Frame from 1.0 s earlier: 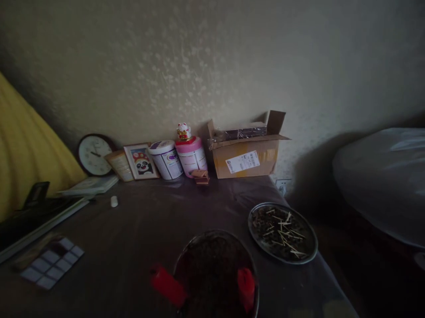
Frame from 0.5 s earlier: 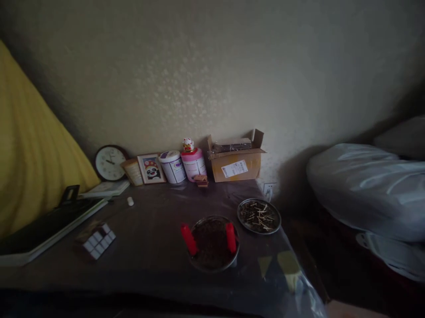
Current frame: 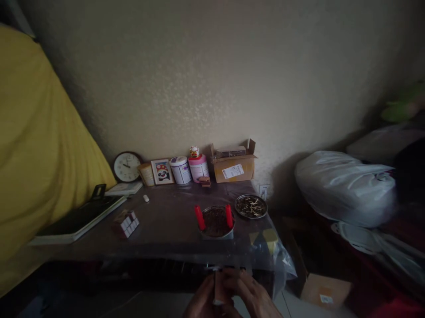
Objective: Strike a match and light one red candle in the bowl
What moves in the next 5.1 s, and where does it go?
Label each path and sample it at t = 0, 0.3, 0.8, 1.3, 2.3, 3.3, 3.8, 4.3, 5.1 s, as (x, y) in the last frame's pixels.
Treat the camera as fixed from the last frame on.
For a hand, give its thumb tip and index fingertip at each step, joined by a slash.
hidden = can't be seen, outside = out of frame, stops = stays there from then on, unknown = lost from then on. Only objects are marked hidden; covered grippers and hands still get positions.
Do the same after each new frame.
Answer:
small matchbox: (218, 288) (218, 284) (218, 286) (219, 287) (220, 288) (225, 308) (225, 311) (224, 314) (225, 317)
left hand: (212, 277)/(222, 272) (212, 276)/(223, 271) (213, 276)/(226, 271) (213, 277)/(224, 272) (217, 280)/(225, 274) (223, 286)/(233, 290) (225, 288)/(237, 300) (225, 288)/(232, 284) (226, 290)/(237, 295)
right hand: (228, 302)/(222, 289) (230, 306)/(219, 289) (231, 306)/(220, 292) (229, 305)/(220, 292) (235, 298)/(222, 283) (235, 286)/(230, 290) (236, 290)/(235, 296) (237, 291)/(237, 295) (235, 294)/(228, 293)

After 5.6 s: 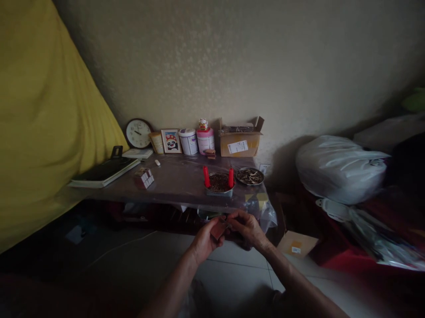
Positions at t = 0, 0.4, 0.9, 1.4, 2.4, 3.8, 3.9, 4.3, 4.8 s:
small matchbox: (218, 231) (219, 230) (218, 231) (219, 230) (215, 224) (222, 219) (220, 217) (220, 216) (219, 214)
wooden matchstick: (227, 223) (227, 222) (227, 221) (228, 222) hidden hidden hidden (237, 208) (234, 206)
left hand: (218, 218)/(225, 218) (220, 219)/(226, 218) (219, 218)/(225, 217) (219, 219)/(226, 217) (213, 214)/(218, 211) stops
right hand: (228, 219)/(230, 221) (229, 219)/(229, 221) (228, 219)/(228, 221) (228, 218)/(227, 220) (227, 222)/(226, 216) (231, 217)/(230, 210) (236, 213)/(234, 209) (241, 208)/(240, 205) (240, 204)/(237, 204)

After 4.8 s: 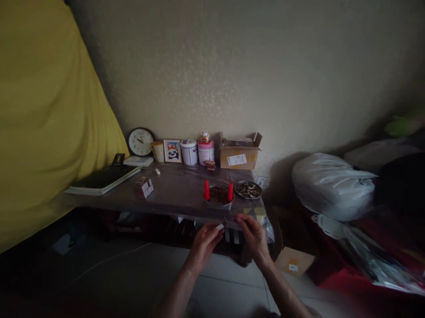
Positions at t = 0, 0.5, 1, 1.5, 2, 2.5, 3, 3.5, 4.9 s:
wooden matchstick: (233, 221) (226, 227) (242, 216) (225, 228) (242, 213) (251, 206) (246, 197) (240, 187) (235, 184)
right hand: (239, 220)/(236, 219) (234, 227)/(229, 224) (244, 221)/(241, 220) (234, 229)/(229, 228) (249, 215)/(246, 216) (257, 208)/(254, 211) (253, 197)/(250, 199) (247, 189)/(246, 190) (240, 185)/(239, 186)

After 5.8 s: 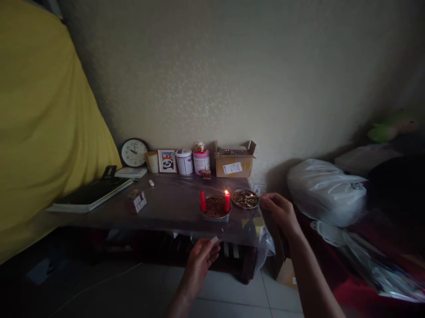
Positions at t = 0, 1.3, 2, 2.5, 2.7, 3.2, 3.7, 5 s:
small matchbox: (214, 240) (216, 243) (219, 246) (220, 247) (220, 248) (219, 255) (216, 258) (217, 259)
wooden matchstick: (256, 197) (258, 196) (254, 202) (245, 194) hidden hidden hidden hidden
left hand: (210, 241)/(211, 244) (211, 243)/(213, 246) (215, 245)/(214, 247) (216, 246)/(214, 249) (215, 247)/(214, 250) (223, 254)/(220, 252) (222, 259)/(222, 252) (221, 263)/(224, 255)
right hand: (270, 196)/(270, 199) (266, 199)/(266, 199) (258, 203)/(257, 204) (247, 194)/(246, 194) (250, 197)/(249, 197) (222, 257)/(220, 254) (222, 262)/(218, 259) (224, 264)/(217, 258)

